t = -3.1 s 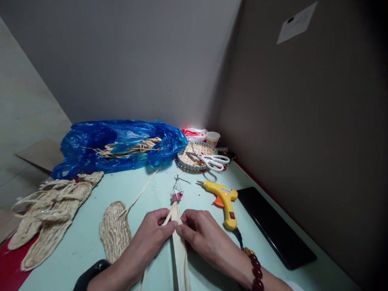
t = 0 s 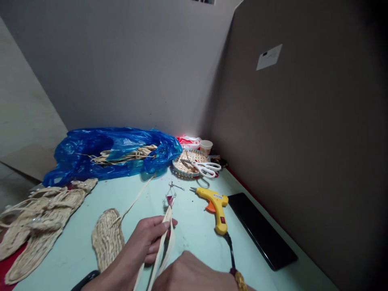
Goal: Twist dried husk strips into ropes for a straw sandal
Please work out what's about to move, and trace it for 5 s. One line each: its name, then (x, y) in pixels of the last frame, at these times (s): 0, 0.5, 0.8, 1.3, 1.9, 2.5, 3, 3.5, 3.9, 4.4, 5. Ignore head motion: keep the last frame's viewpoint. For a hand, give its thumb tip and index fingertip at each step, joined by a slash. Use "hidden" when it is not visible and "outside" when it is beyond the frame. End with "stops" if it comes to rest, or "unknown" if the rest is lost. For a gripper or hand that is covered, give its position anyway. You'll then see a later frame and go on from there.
bunch of dried husk strips: (166, 238) (164, 236) (163, 237) (160, 227) (168, 219) (170, 222) (173, 224) (173, 220) (171, 226) (168, 218) (165, 224)
left hand: (174, 218)/(176, 225) (173, 221)/(169, 220) (173, 219)/(167, 225) (167, 223)/(162, 233) (163, 218)/(163, 232) (165, 245)/(174, 241) (179, 219)/(174, 213) (175, 204)/(165, 212) (174, 206)/(163, 215) (175, 214)/(165, 224) (173, 216)/(168, 225)
right hand: outside (168, 222)/(167, 216) (170, 222)/(165, 223) (172, 213)/(171, 217) (174, 210)/(178, 220) (175, 216)/(167, 227) (175, 214)/(175, 221) (174, 213)/(170, 221) (177, 215)/(175, 224) (172, 222)/(169, 227) (167, 217)/(169, 219)

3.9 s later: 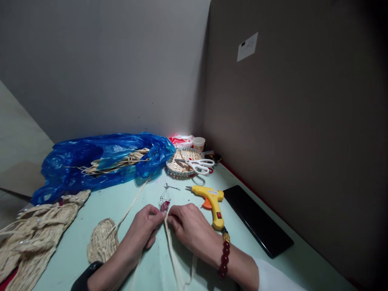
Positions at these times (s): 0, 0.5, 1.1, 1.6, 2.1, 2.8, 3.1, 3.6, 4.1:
bunch of dried husk strips: (167, 229) (164, 221) (161, 229) (162, 227) (163, 219) (167, 223) (166, 218) (167, 221) (168, 223)
left hand: (169, 208)/(159, 219) (171, 216)/(162, 228) (169, 219)/(164, 228) (169, 220)/(165, 231) (162, 218)/(162, 231) (160, 246)/(174, 245) (170, 237)/(176, 240) (169, 215)/(168, 220) (170, 218)/(162, 227)
right hand: (173, 218)/(172, 227) (168, 225)/(166, 230) (162, 221)/(165, 222) (166, 223)/(167, 224) (170, 216)/(171, 226) (172, 220)/(169, 227) (169, 220)/(168, 225) (174, 219)/(170, 228) (176, 218)/(176, 229)

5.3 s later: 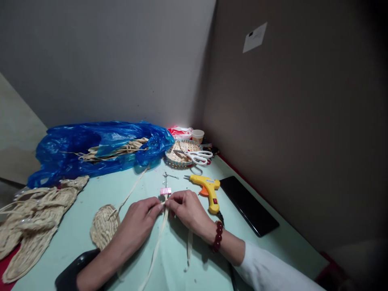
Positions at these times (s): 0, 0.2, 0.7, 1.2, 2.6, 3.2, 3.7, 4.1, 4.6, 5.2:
bunch of dried husk strips: (166, 215) (165, 215) (166, 209) (168, 211) (166, 215) (168, 221) (170, 218) (170, 217) (166, 223) (160, 223)
left hand: (163, 204)/(161, 217) (164, 209)/(166, 223) (170, 222)/(172, 228) (168, 201)/(164, 205) (171, 206)/(165, 216) (168, 211)/(164, 229) (171, 224)/(172, 236) (171, 206)/(167, 216) (168, 215)/(160, 221) (168, 212)/(163, 220)
right hand: (170, 203)/(172, 214) (171, 205)/(170, 216) (168, 208)/(167, 217) (169, 207)/(162, 218) (172, 209)/(168, 214) (172, 208)/(170, 215) (170, 210)/(167, 216) (169, 208)/(166, 214) (172, 218)/(173, 224) (162, 218)/(167, 219)

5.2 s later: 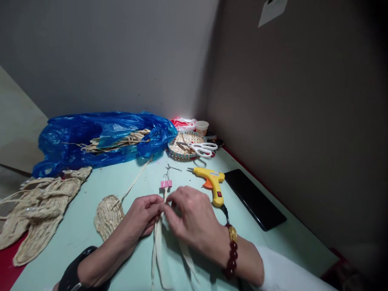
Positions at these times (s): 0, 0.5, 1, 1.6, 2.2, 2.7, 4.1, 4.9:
bunch of dried husk strips: (162, 214) (165, 216) (169, 209) (168, 208) (171, 211) (168, 211) (170, 209) (170, 208)
left hand: (170, 203)/(165, 212) (175, 205)/(168, 215) (170, 215)/(167, 230) (169, 205)/(167, 211) (175, 205)/(166, 216) (172, 201)/(170, 216) (170, 235)/(176, 233) (171, 205)/(170, 218)
right hand: (164, 210)/(169, 210) (172, 204)/(171, 212) (174, 206)/(170, 212) (169, 206)/(167, 213) (176, 206)/(178, 216) (171, 234)/(164, 227) (172, 208)/(173, 220) (171, 209)/(171, 219)

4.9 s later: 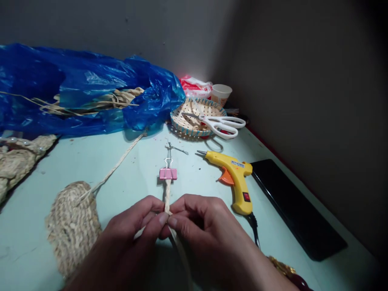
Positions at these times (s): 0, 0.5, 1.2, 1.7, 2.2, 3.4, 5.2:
bunch of dried husk strips: (168, 212) (165, 216) (167, 217) (168, 219) (164, 222) (164, 222) (156, 234)
left hand: (169, 210)/(166, 226) (168, 214)/(155, 243) (171, 217)/(166, 242) (170, 217)/(171, 234) (168, 224)/(157, 250) (163, 272)/(173, 257) (165, 229)/(158, 248)
right hand: (169, 216)/(168, 231) (164, 251)/(159, 272) (167, 194)/(168, 213) (165, 192)/(168, 206) (176, 229)/(169, 244) (168, 230)/(164, 238) (154, 245)/(160, 255)

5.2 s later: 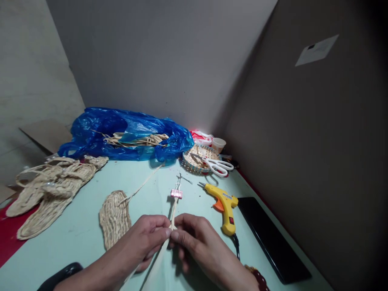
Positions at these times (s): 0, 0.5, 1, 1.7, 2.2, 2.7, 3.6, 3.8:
left hand: (177, 226)/(170, 240) (170, 229)/(167, 252) (172, 254)/(175, 273) (177, 229)/(172, 236) (175, 232)/(168, 239) (177, 229)/(170, 243) (166, 264)/(176, 273) (178, 266)/(172, 285)
right hand: (171, 230)/(172, 242) (176, 228)/(175, 245) (173, 230)/(174, 244) (180, 236)/(178, 253) (183, 242)/(177, 253) (176, 231)/(175, 229) (173, 234)/(169, 251) (169, 236)/(171, 247)

